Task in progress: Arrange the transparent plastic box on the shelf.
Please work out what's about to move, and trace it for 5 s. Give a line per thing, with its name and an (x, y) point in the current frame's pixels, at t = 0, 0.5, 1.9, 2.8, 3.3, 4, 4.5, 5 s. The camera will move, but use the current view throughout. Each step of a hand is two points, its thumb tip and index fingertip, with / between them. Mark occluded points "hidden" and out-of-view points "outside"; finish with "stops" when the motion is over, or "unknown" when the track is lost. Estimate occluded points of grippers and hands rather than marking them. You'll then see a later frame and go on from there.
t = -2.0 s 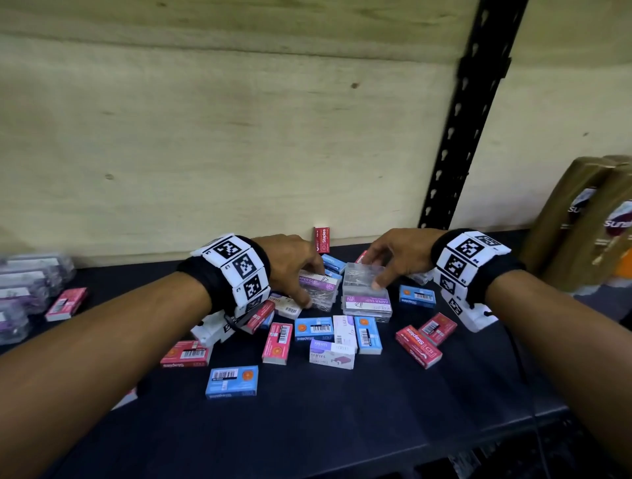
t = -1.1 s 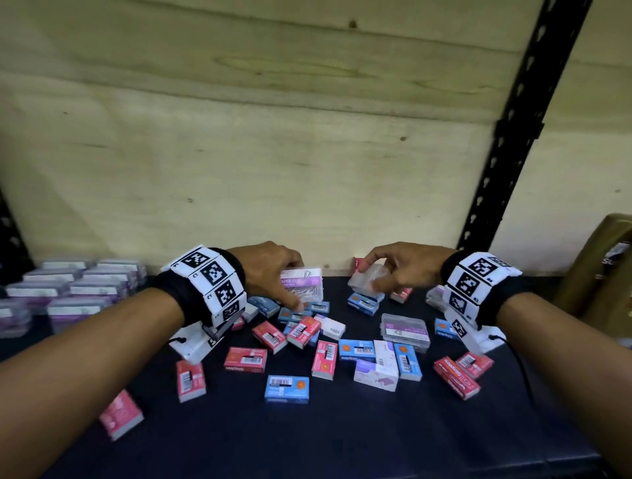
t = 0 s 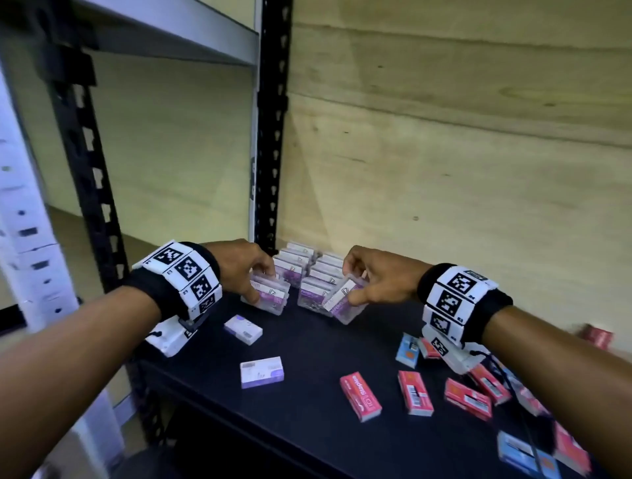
clear plastic paper clip box with purple label: (269, 293) (256, 297) (265, 292) stops
clear plastic paper clip box with purple label: (345, 299) (310, 307) (302, 302) stops
small white and purple staple box: (243, 329) (243, 329) (245, 331) (419, 316) (610, 368) outside outside outside
small white and purple staple box: (262, 371) (262, 371) (261, 371) (499, 333) outside outside outside outside
left hand: (261, 299)/(271, 279) (248, 303)/(260, 287) (238, 337)/(253, 321) (427, 327)/(425, 311) (631, 380)/(616, 360) outside outside outside
right hand: (346, 299)/(343, 274) (309, 310)/(315, 289) (272, 381)/(273, 357) (514, 343)/(515, 330) outside outside outside outside

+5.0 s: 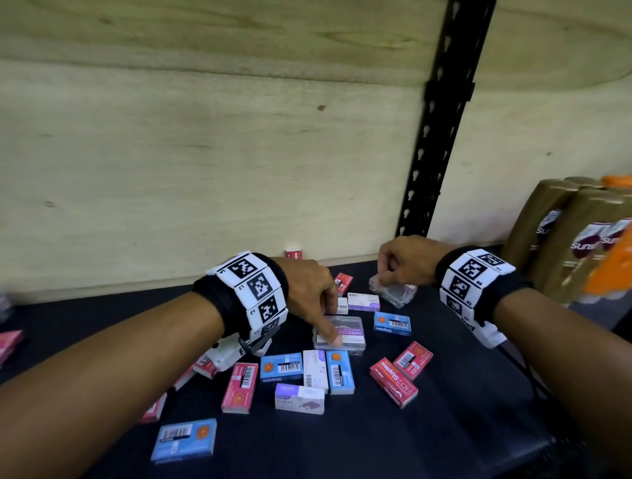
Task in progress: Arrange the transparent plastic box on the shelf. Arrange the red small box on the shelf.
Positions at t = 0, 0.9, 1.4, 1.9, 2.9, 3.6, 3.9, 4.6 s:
clear plastic paper clip box with purple label: (341, 334) (338, 330) (212, 312) outside outside outside outside outside
clear plastic paper clip box with purple label: (393, 290) (388, 268) (279, 264) (1, 311) outside outside outside hidden
left hand: (346, 338)/(333, 315) (330, 341)/(333, 313) (210, 326)/(222, 300) outside outside outside outside outside
right hand: (374, 281)/(382, 274) (386, 292)/(391, 255) (281, 293)/(277, 249) (10, 346)/outside outside outside outside (13, 466)/(14, 429)

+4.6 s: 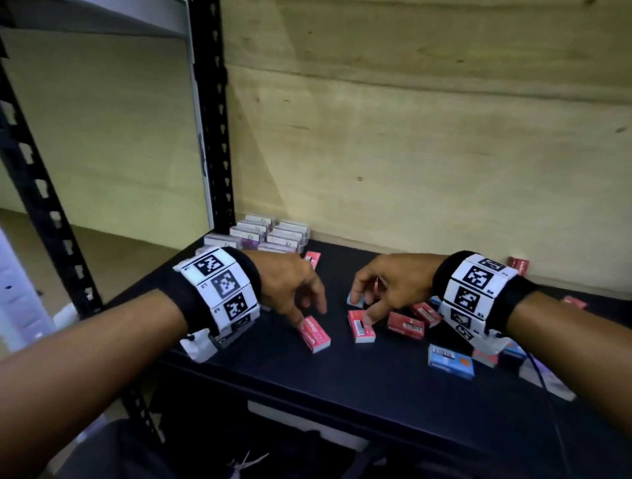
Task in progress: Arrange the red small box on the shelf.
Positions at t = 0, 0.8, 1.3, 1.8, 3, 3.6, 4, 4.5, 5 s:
small red staple box: (314, 333) (309, 332) (305, 326) (321, 312) (342, 240) (342, 246) stops
small red staple box: (361, 326) (365, 326) (373, 314) (371, 317) (382, 249) (370, 252) stops
small red staple box: (312, 259) (312, 259) (312, 259) (312, 259) (312, 259) (312, 259) (312, 259) (321, 265) (331, 272)
left hand: (304, 323)/(326, 310) (309, 341)/(320, 328) (306, 337)/(313, 321) (323, 315)/(340, 307) (333, 234)/(341, 231) (331, 240)/(339, 239) (330, 240)/(335, 231) (322, 272)/(319, 255) (327, 277)/(331, 266)
right hand: (362, 322)/(352, 304) (362, 340)/(347, 329) (378, 313)/(365, 311) (371, 321)/(359, 312) (387, 247)/(381, 242) (374, 248)/(368, 243) (373, 250)/(370, 243) (387, 305)/(376, 285) (384, 302)/(378, 284)

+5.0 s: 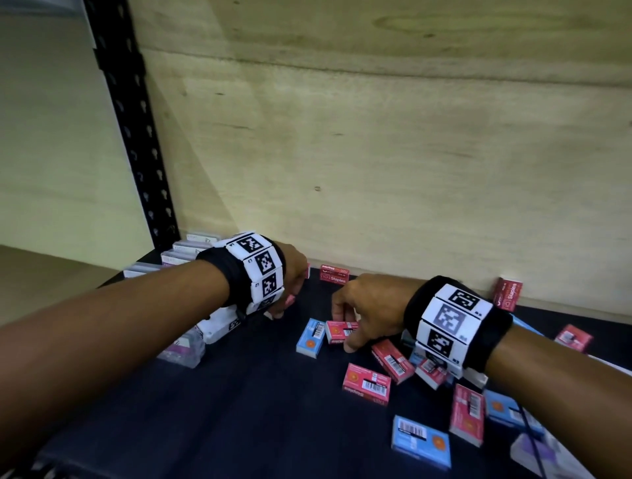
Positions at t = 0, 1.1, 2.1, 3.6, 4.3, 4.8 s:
small red staple box: (281, 306) (275, 316) (286, 292) (292, 281) hidden hidden
small red staple box: (342, 332) (353, 333) (347, 329) (330, 287) stops
left hand: (276, 313)/(286, 296) (266, 300)/(297, 312) (282, 286)/(303, 273) (282, 271)/(288, 265) (304, 304)/(314, 281) (310, 354)/(318, 326)
right hand: (342, 349)/(337, 323) (349, 329)/(345, 327) (340, 325)/(342, 321) (332, 284)/(332, 278) (364, 315)/(348, 295) (374, 332)/(338, 301)

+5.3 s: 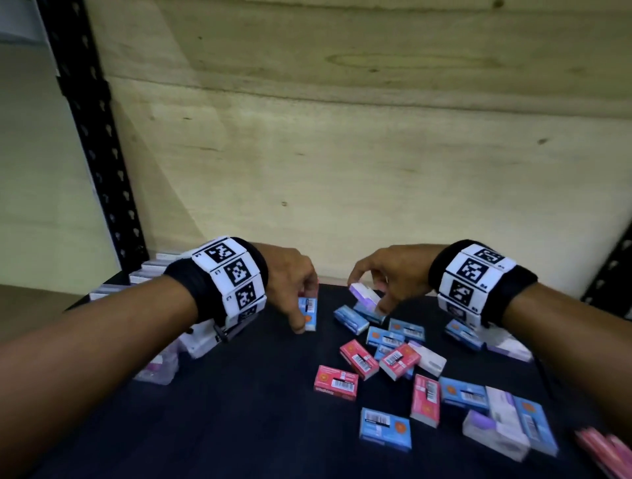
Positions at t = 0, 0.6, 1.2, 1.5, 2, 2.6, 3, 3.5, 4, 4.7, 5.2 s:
small white and purple staple box: (366, 297) (521, 302) (554, 329) stops
small red staple box: (461, 290) (461, 290) (461, 290) (461, 290) (462, 293) (455, 283) (401, 268) (261, 282) (245, 314) (262, 308) (265, 307)
small red staple box: (517, 325) (517, 325) (517, 325) (517, 325) (517, 326) (512, 313) (461, 285) (330, 286) (304, 309) stops
small blue staple box: (308, 312) (450, 334) (468, 352) (464, 352) (464, 352) (464, 352) (464, 352) hidden hidden hidden hidden
left hand: (311, 329)/(312, 299) (456, 349)/(437, 317) (481, 373)/(441, 336) (478, 306)/(461, 296) (449, 278)/(468, 284) (446, 290)/(451, 270) (395, 276)/(409, 257) (252, 282)/(272, 277) (235, 309)/(254, 299) (252, 291)/(258, 286) (261, 290)/(260, 277)
right hand: (373, 311)/(349, 282) (525, 318)/(506, 286) (551, 344)/(550, 325) (534, 323)/(522, 306) (530, 332)/(502, 316) (520, 326)/(507, 310) (467, 285)/(464, 290) (335, 280)/(340, 286) (308, 322)/(312, 303) (312, 312)/(315, 304) (310, 307)/(309, 300)

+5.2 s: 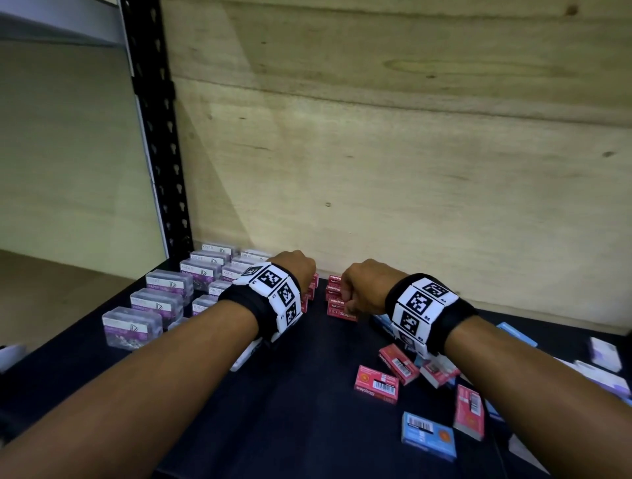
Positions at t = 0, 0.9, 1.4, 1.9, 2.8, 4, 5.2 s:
small red staple box: (376, 383) (376, 383) (376, 383) (378, 385) (372, 371) (286, 315) (284, 315)
small red staple box: (439, 370) (439, 370) (439, 370) (438, 368) (434, 350) (352, 319) (342, 324)
left hand: (301, 287)/(299, 274) (306, 292)/(300, 285) (365, 367)/(362, 351) (369, 395)/(366, 368) (367, 364)/(359, 364) (276, 304)/(283, 301) (276, 310)/(285, 302)
right hand: (348, 308)/(347, 300) (343, 298)/(352, 295) (410, 353)/(401, 342) (447, 391)/(428, 359) (432, 346)/(428, 348) (349, 322)/(336, 308) (345, 322)/(345, 317)

